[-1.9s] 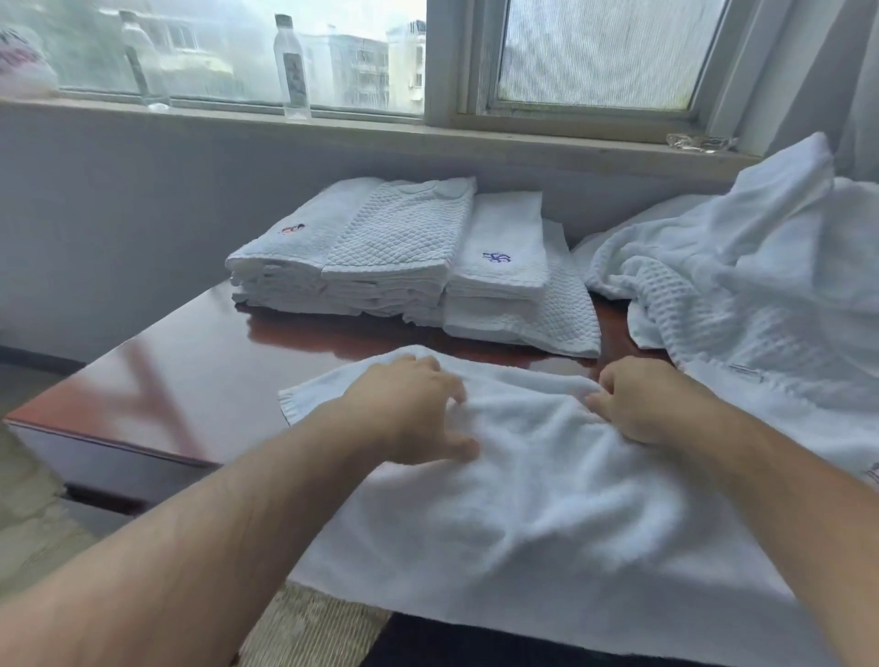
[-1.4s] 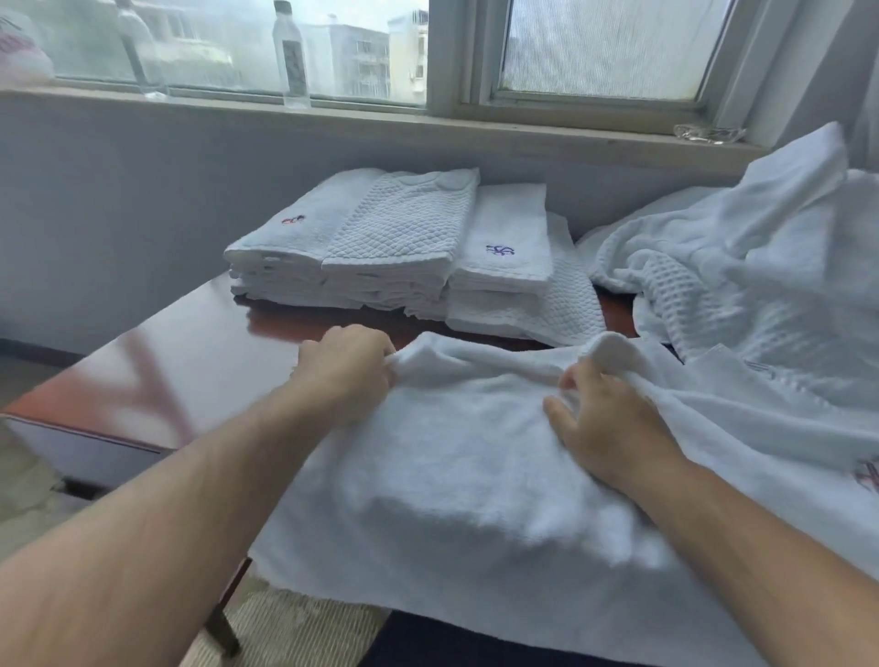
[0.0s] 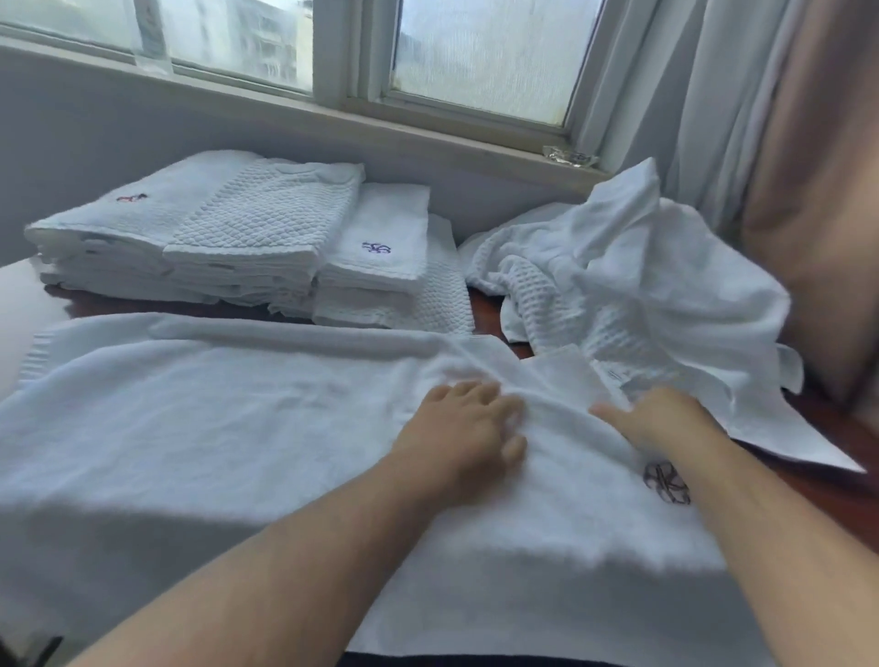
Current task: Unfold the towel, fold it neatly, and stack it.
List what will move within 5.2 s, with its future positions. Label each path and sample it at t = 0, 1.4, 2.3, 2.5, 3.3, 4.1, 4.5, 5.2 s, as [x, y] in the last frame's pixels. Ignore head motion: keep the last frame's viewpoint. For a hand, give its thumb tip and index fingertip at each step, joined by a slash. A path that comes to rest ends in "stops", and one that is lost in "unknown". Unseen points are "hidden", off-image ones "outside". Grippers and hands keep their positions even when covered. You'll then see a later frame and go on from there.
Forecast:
white towel with red flower emblem: [350, 461] [353, 449] [437, 449] [447, 449] [445, 459] [388, 441] [411, 444] [431, 475]
left hand: [519, 431]/[520, 403] [529, 458]/[524, 395] [504, 341]/[508, 329] [495, 329]/[501, 316] [526, 367]/[550, 339] [510, 399]/[517, 343] [518, 364]/[514, 352] [578, 382]/[549, 383]
right hand: [591, 405]/[634, 411] [675, 408]/[711, 400] [606, 359]/[615, 396] [612, 348]/[613, 367] [594, 338]/[599, 374] [618, 356]/[603, 336] [620, 340]/[604, 332] [686, 395]/[691, 367]

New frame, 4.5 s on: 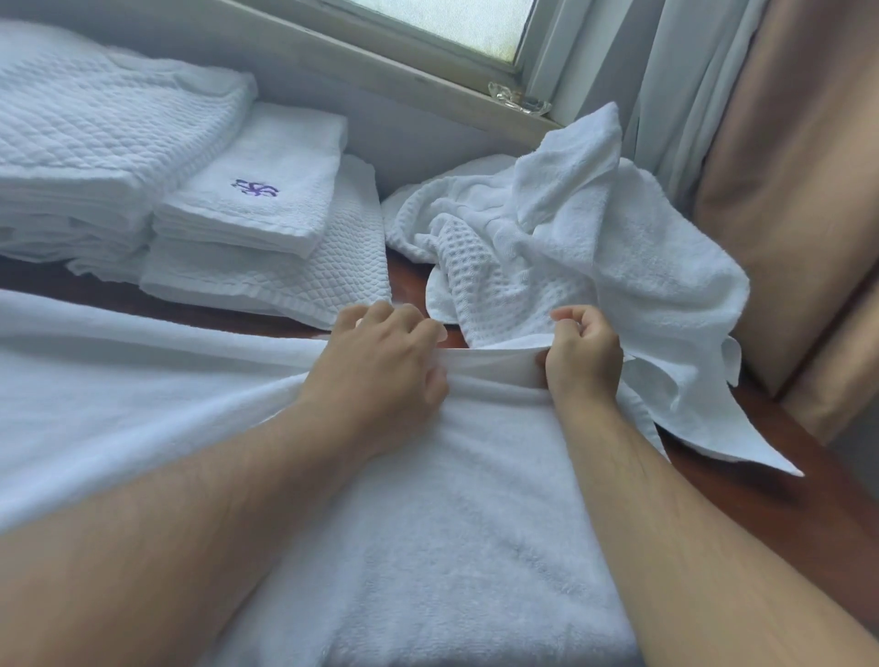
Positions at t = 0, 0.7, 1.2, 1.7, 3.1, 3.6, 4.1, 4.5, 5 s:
white towel with red flower emblem: [295, 461] [315, 509] [296, 478] [359, 534] [261, 565] [279, 543] [229, 517] [186, 517] [227, 524]
left hand: [441, 357]/[438, 340] [514, 398]/[476, 394] [478, 433]/[495, 433] [479, 442]/[500, 438] [94, 395]/[122, 341] outside outside outside outside
right hand: [567, 327]/[549, 316] [639, 399]/[647, 366] [623, 418]/[594, 393] [700, 432]/[696, 401] [360, 422]/[362, 383] outside outside outside outside

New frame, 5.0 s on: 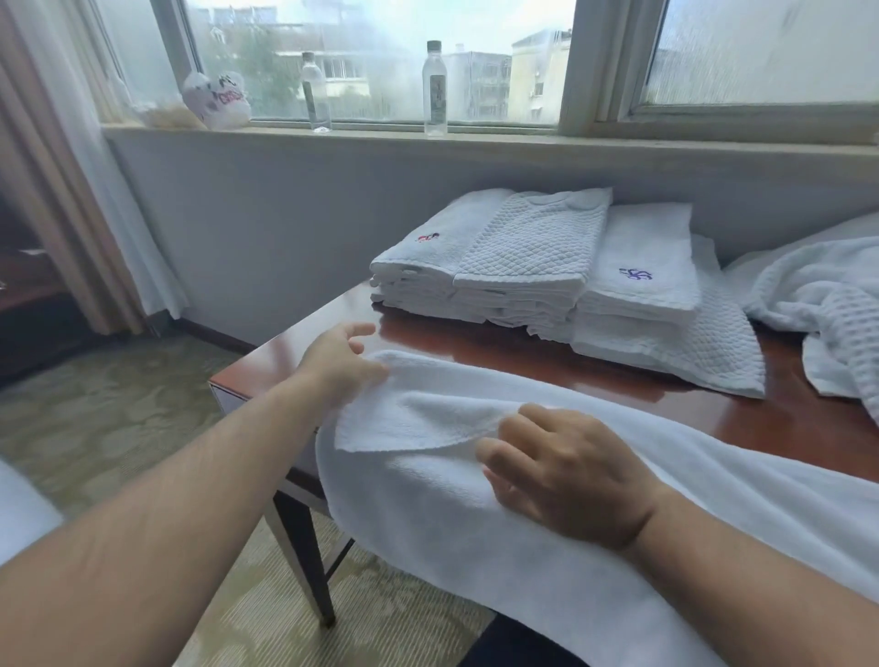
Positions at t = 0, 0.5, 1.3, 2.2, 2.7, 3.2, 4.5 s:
white towel with red flower emblem: [673, 516] [671, 512] [662, 516] [663, 518] [678, 527] [642, 531] [646, 526]
left hand: [388, 364]/[372, 330] [377, 317]/[368, 327] [364, 331]/[355, 356] [365, 361]/[361, 368] [487, 421]/[501, 388] [745, 519]/[758, 445] outside
right hand: [496, 453]/[492, 447] [498, 445]/[518, 455] [494, 453]/[523, 459] [496, 448]/[521, 453] [553, 464]/[548, 452] outside outside

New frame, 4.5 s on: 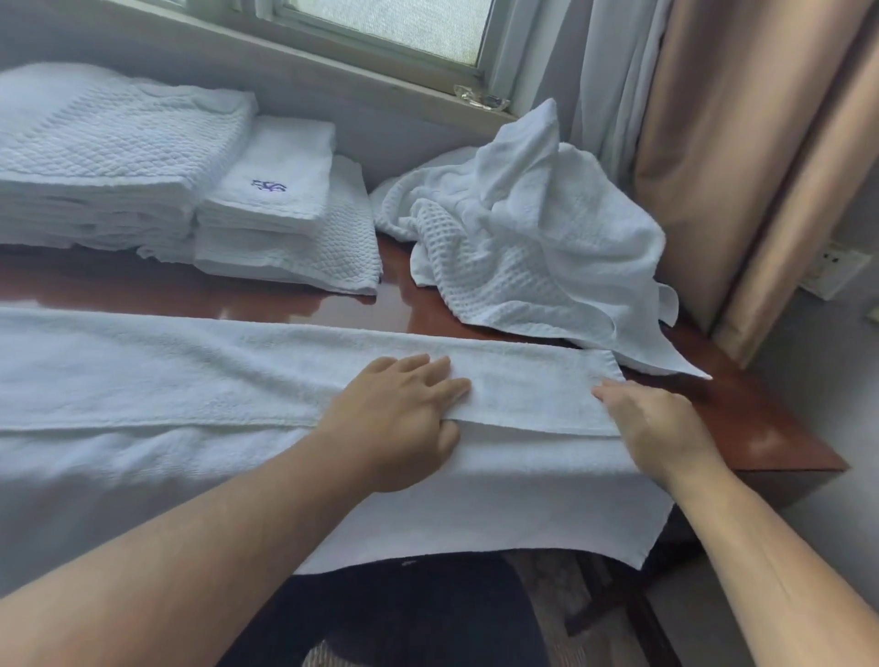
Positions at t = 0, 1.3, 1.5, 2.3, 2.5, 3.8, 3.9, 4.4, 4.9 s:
white towel with red flower emblem: [275, 426] [265, 429] [265, 429] [277, 435] [294, 424] [343, 389] [325, 383] [295, 396] [235, 391]
left hand: [454, 414]/[466, 381] [466, 433]/[464, 373] [467, 434]/[463, 374] [514, 455]/[489, 476] [493, 387]/[479, 413] [380, 281]/[363, 307] [291, 279]/[288, 307] outside outside
right hand: [610, 389]/[596, 408] [619, 496]/[623, 516] [625, 514]/[625, 536] [685, 403]/[667, 388] [669, 435]/[652, 383] [485, 330]/[504, 330] [400, 326]/[419, 319] [54, 644]/[83, 534] outside

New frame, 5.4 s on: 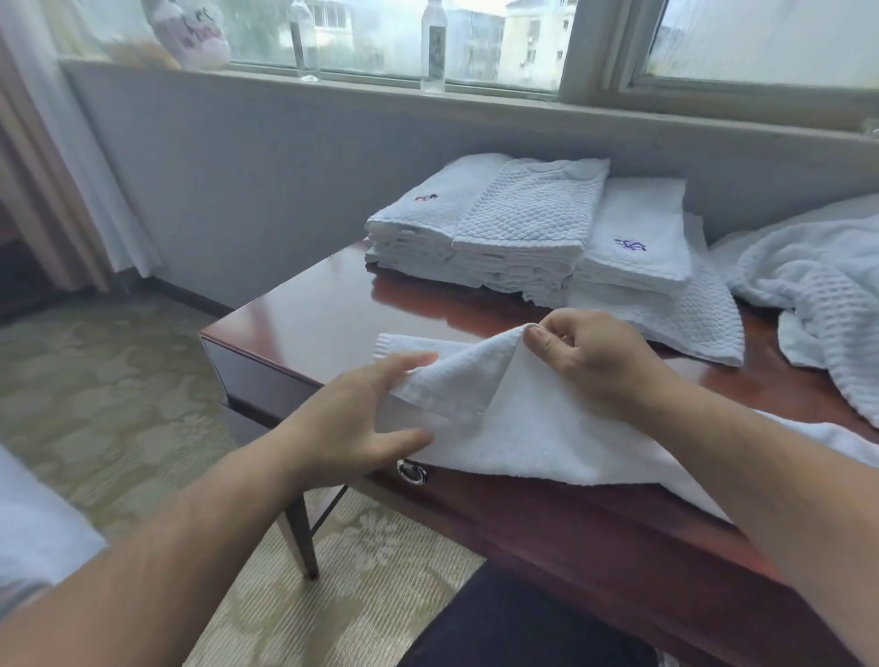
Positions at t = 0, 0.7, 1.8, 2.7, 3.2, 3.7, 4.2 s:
white towel with red flower emblem: [659, 440] [646, 429] [641, 448] [637, 440] [600, 428] [602, 436] [623, 441]
left hand: [429, 436]/[440, 364] [374, 327]/[355, 369] [385, 323]/[392, 301] [470, 364]/[469, 328] [826, 476]/[803, 414] outside outside
right hand: [525, 328]/[538, 355] [552, 322]/[573, 342] [566, 359]/[579, 371] [643, 441]/[654, 392] outside outside outside

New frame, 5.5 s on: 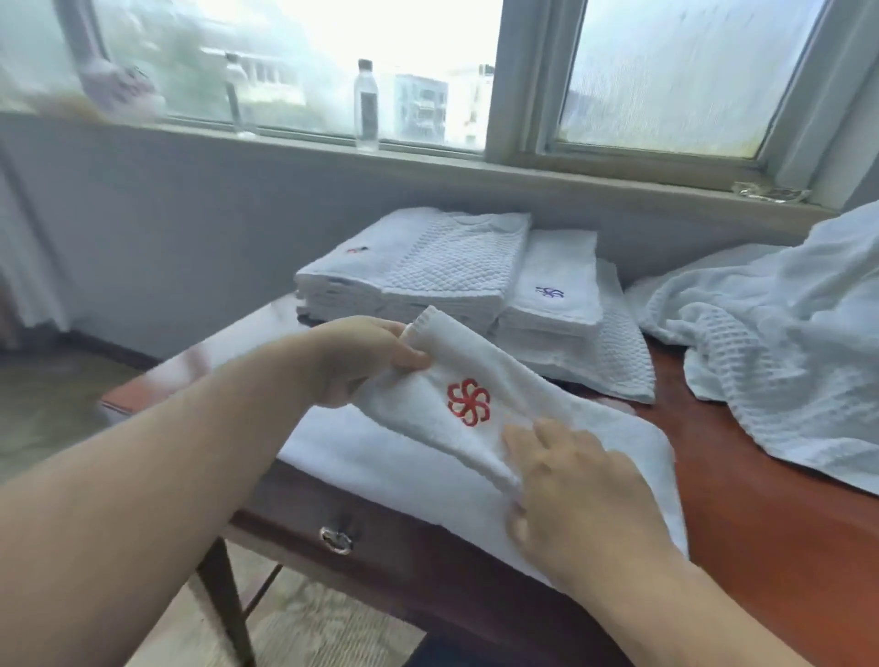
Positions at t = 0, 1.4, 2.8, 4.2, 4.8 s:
white towel with red flower emblem: [501, 440] [436, 451] [592, 324] [567, 290] [571, 274]
left hand: [422, 369]/[436, 367] [435, 412]/[442, 379] [553, 311]/[532, 318] [545, 279]/[532, 257] [543, 292]/[532, 270]
right hand: [502, 481]/[497, 429] [603, 462]/[580, 473] [662, 224]/[662, 211] [540, 242]/[536, 241] [591, 292]/[581, 290]

